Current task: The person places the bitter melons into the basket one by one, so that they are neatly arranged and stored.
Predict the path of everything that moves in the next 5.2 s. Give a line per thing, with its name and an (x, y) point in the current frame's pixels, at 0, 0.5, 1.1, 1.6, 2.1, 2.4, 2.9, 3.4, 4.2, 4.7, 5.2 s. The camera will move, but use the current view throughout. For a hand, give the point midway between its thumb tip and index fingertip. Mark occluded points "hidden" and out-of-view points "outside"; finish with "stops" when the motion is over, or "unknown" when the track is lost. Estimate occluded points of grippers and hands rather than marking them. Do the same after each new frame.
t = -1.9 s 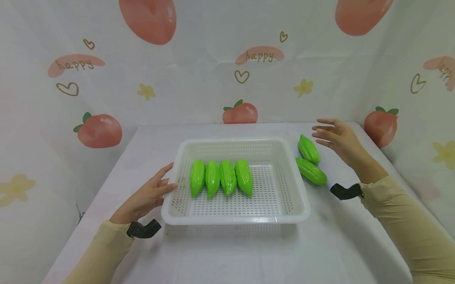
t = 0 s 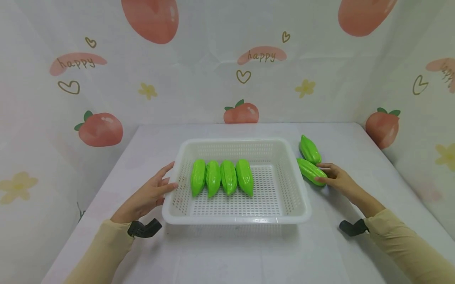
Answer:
green bitter melon: (312, 173) (312, 172) (314, 169) (318, 165) (318, 162) (319, 161) (321, 157) (319, 149) (309, 143) (309, 134) (297, 134)
right hand: (316, 173) (315, 175) (318, 170) (323, 164) (325, 158) (324, 156) (326, 148) (327, 138) (320, 130) (318, 125) (306, 125)

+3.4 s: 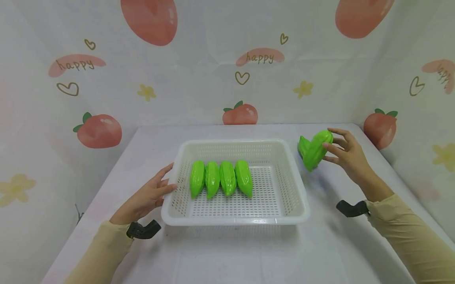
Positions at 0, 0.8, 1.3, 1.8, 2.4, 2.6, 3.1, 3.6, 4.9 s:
green bitter melon: (318, 150) (307, 144) (307, 135) (296, 135) (285, 143) (282, 146) (270, 154) (263, 161) (259, 175)
right hand: (325, 138) (318, 130) (316, 125) (304, 126) (290, 133) (284, 136) (271, 145) (260, 161) (253, 170)

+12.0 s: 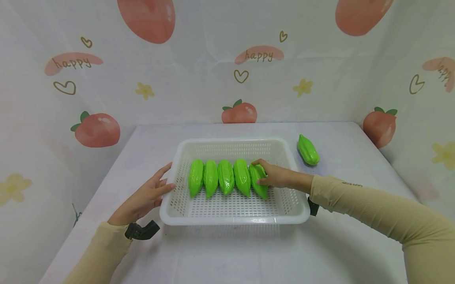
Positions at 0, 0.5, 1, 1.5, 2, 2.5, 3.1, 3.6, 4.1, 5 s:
right hand: (252, 174) (254, 168) (252, 160) (256, 160) (270, 147) (293, 116) (317, 126) (312, 143) (311, 152) (318, 148)

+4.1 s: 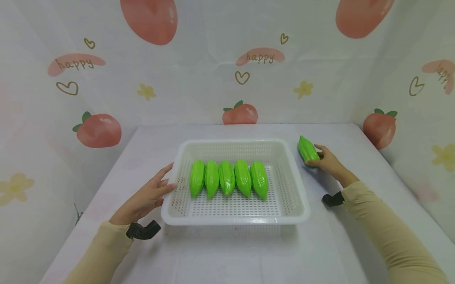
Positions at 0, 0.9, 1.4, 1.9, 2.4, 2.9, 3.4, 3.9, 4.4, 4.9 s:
green bitter melon: (309, 151) (310, 150) (315, 148) (315, 143) (312, 135) (303, 132) (297, 133) (293, 137) (289, 139) (285, 149)
right hand: (311, 153) (318, 149) (324, 140) (324, 132) (323, 122) (316, 120) (308, 124) (303, 126) (297, 129) (290, 136)

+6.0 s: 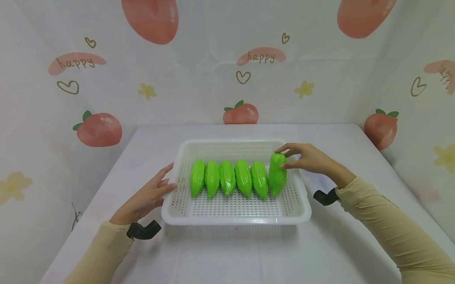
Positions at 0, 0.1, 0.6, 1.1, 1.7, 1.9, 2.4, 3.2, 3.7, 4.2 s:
right hand: (277, 161) (277, 162) (274, 162) (274, 163) (274, 169) (274, 170) (274, 171) (276, 172) (275, 172) (278, 165)

